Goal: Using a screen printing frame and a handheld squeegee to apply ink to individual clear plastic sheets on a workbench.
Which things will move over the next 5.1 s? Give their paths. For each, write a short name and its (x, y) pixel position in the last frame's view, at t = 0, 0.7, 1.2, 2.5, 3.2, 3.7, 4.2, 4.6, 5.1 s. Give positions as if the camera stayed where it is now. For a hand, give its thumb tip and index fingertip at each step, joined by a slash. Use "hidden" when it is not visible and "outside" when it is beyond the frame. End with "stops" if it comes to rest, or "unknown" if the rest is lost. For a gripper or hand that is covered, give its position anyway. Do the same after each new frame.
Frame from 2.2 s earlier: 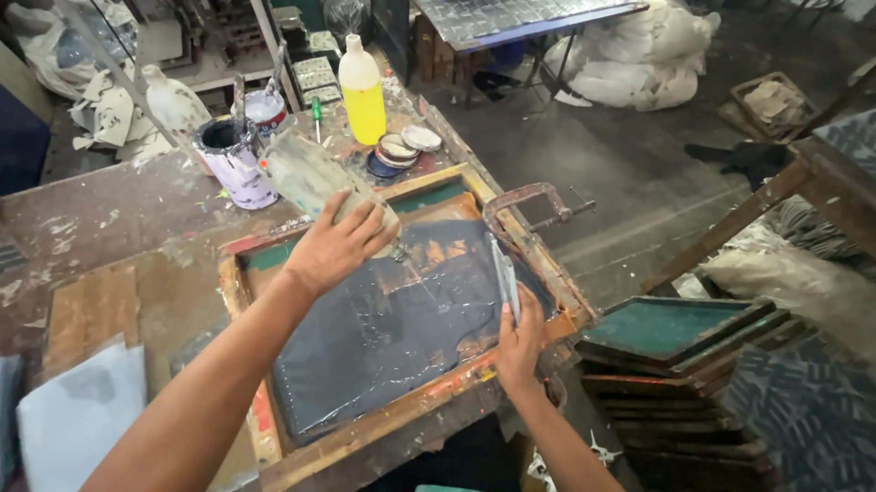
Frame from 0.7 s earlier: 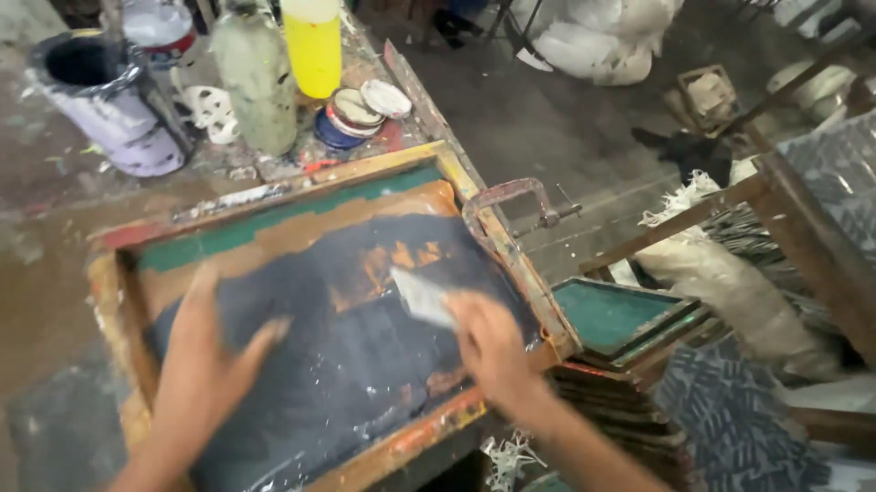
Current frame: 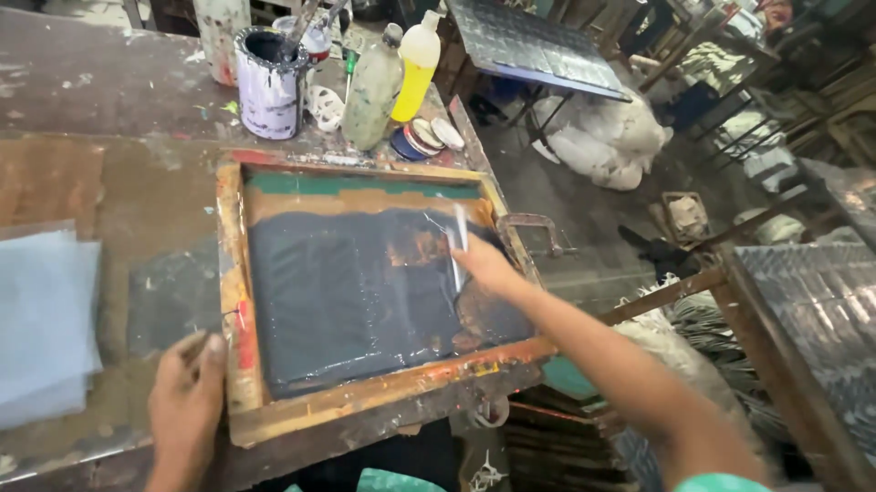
handheld squeegee: (457, 249) (431, 292) (436, 316) (323, 244) (354, 353) (495, 310) (479, 300) (455, 306) (437, 283)
left hand: (221, 345)/(200, 335) (210, 330)/(206, 318) (220, 337)/(211, 323) (228, 342)/(221, 330) (232, 340)/(224, 328) (225, 338)/(221, 323) (225, 331)/(222, 320) (232, 330)/(227, 317) (234, 331)/(229, 321)
right hand: (457, 258)/(458, 249) (438, 316)/(438, 300) (419, 317)/(430, 317) (327, 260)/(337, 245) (386, 355)/(346, 367) (514, 313)/(482, 318) (466, 290)/(472, 309) (443, 302)/(457, 321) (424, 271)/(429, 289)

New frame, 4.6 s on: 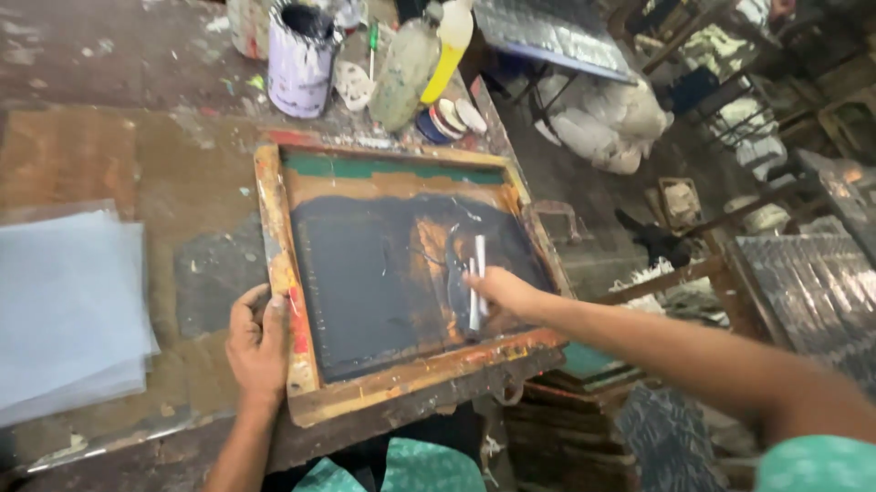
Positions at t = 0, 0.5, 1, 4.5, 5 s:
handheld squeegee: (476, 283) (462, 260) (446, 223) hidden hidden
clear plastic sheet: hidden hidden hidden (311, 226) (362, 263)
left hand: (277, 300)/(269, 288) (278, 302)/(270, 291) (281, 299)/(273, 287) (281, 247)/(269, 230) (427, 343)/(404, 288)
right hand: (467, 278)/(477, 297) (451, 248)/(453, 265) (449, 230)/(443, 236) unknown

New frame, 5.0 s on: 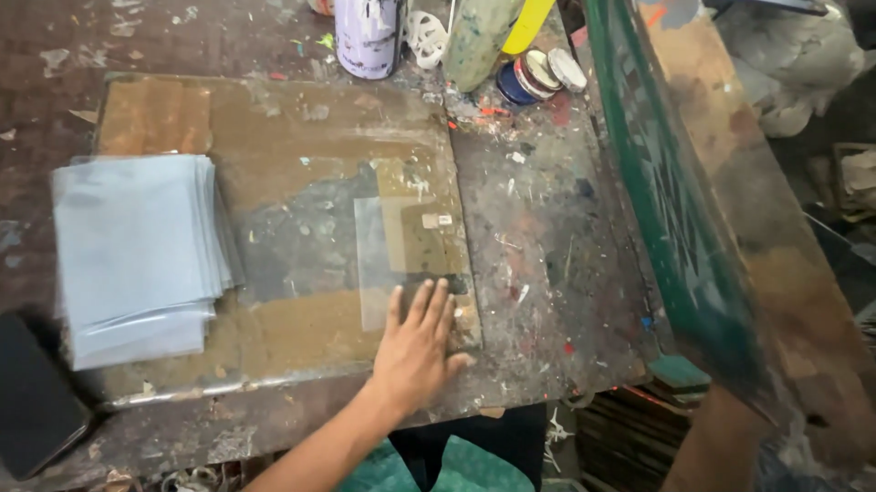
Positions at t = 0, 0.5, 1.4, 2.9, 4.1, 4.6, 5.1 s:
handheld squeegee: hidden hidden (571, 266) (409, 396) hidden hidden hidden
clear plastic sheet: (405, 262) (394, 262) hidden hidden (103, 75) (84, 87) (84, 87)
clear plastic sheet: hidden hidden hidden hidden hidden (395, 246) (398, 275)
left hand: (466, 359)/(448, 294) (429, 262)/(385, 201) (327, 316)/(290, 290) (322, 361)/(298, 327) (207, 270)/(187, 249) (352, 273)/(349, 253) (470, 378)/(449, 309)

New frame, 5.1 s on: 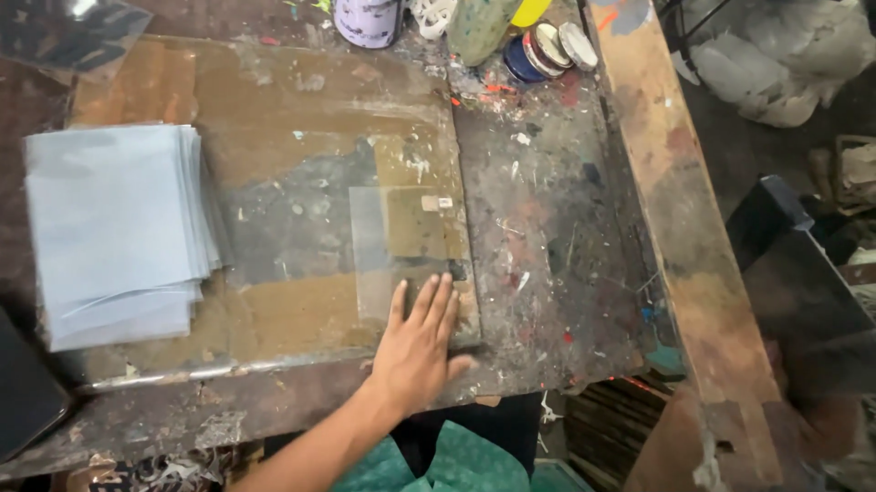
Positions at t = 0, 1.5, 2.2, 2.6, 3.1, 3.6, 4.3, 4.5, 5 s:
handheld squeegee: hidden (397, 256) (473, 356) (580, 295) (677, 241) (753, 198) (774, 279) (772, 280) (639, 286)
wooden screen printing frame: hidden (482, 214) (485, 229) (560, 183) (619, 145) (661, 119) (634, 209) (639, 212) (550, 200)
clear plastic sheet: (401, 253) hidden hidden (479, 262) (110, 32) outside outside hidden hidden
clear plastic sheet: hidden hidden hidden hidden hidden (101, 208) (382, 207) (393, 201) (395, 253)
left hand: (471, 360)/(451, 290) (376, 296)/(374, 262) (334, 344)/(316, 290) (432, 283)/(430, 278) (155, 239)/(61, 197) (123, 290)/(134, 257) (444, 297)/(426, 236) (454, 296)/(439, 233) (402, 332)/(398, 266)

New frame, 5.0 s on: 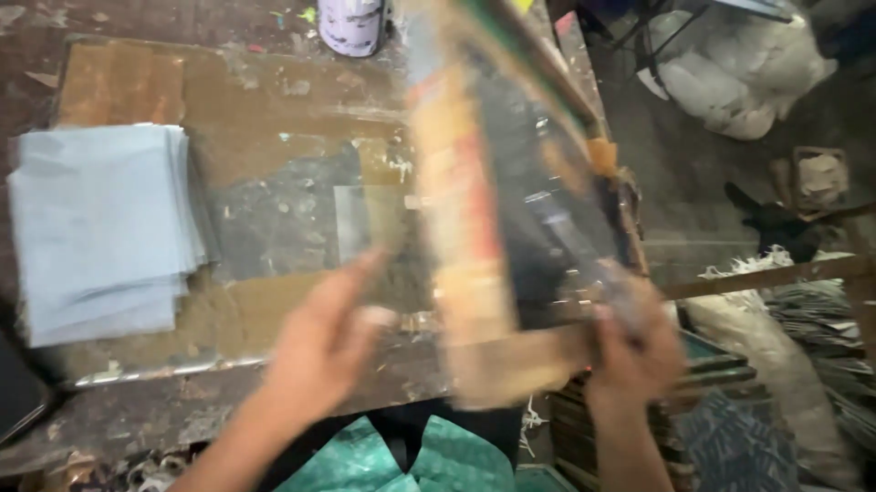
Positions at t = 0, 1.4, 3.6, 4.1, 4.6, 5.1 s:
handheld squeegee: (602, 273) (393, 347) (724, 260) (539, 269) (448, 307) (368, 212)
wooden screen printing frame: (520, 198) (450, 215) (605, 206) (484, 199) (452, 230) (458, 209)
clear plastic sheet: hidden hidden (378, 200) (335, 224) hidden hidden
left hand: (384, 320)/(379, 258) (369, 383)/(362, 340) (446, 288)/(424, 228) (344, 304)/(336, 241) (310, 296)/(280, 272) (358, 243)/(353, 215)
right hand: (611, 303)/(623, 281) (434, 364)/(404, 333) (766, 420)/(772, 411) (563, 292)/(567, 267) (482, 331)/(462, 298) (405, 234)/(384, 206)

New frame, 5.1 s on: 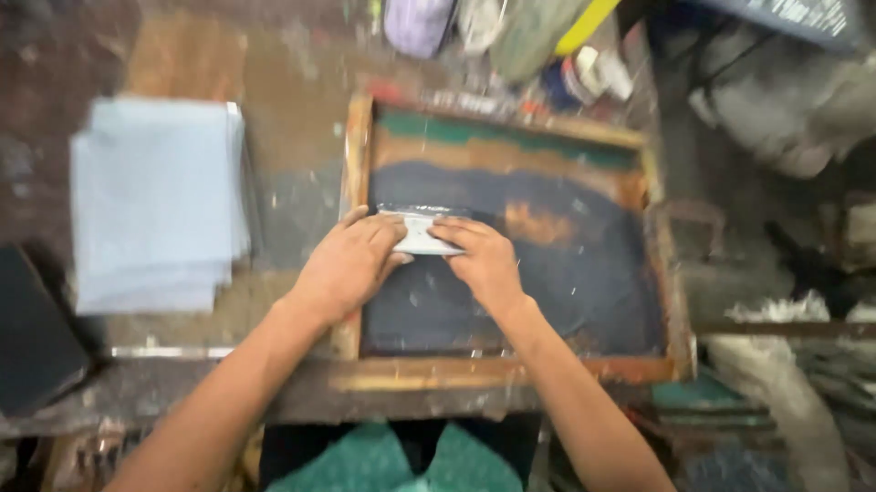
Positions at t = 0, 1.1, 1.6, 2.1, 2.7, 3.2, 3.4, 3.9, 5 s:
handheld squeegee: (418, 232) (644, 350) (721, 320) (788, 294) (755, 337) (563, 318) (522, 333) (421, 223) (564, 346)
wooden screen printing frame: (506, 239) (553, 214) (620, 213) (672, 211) (637, 259) (512, 240) (492, 260) (504, 257) (539, 240)
clear plastic sheet: hidden hidden (243, 92) (116, 25) stops
clear plastic sheet: hidden hidden hidden (264, 240) (418, 250) hidden hidden hidden hidden
left hand: (405, 262)/(402, 233) (499, 335)/(491, 312) (208, 187)/(192, 182) (267, 313)/(289, 261) (469, 357)/(457, 289) (369, 324)/(376, 264) (337, 302)/(330, 280) (406, 234)/(399, 208) (410, 343)/(400, 289)
right hand: (450, 257)/(433, 227) (633, 385)/(647, 359) unknown

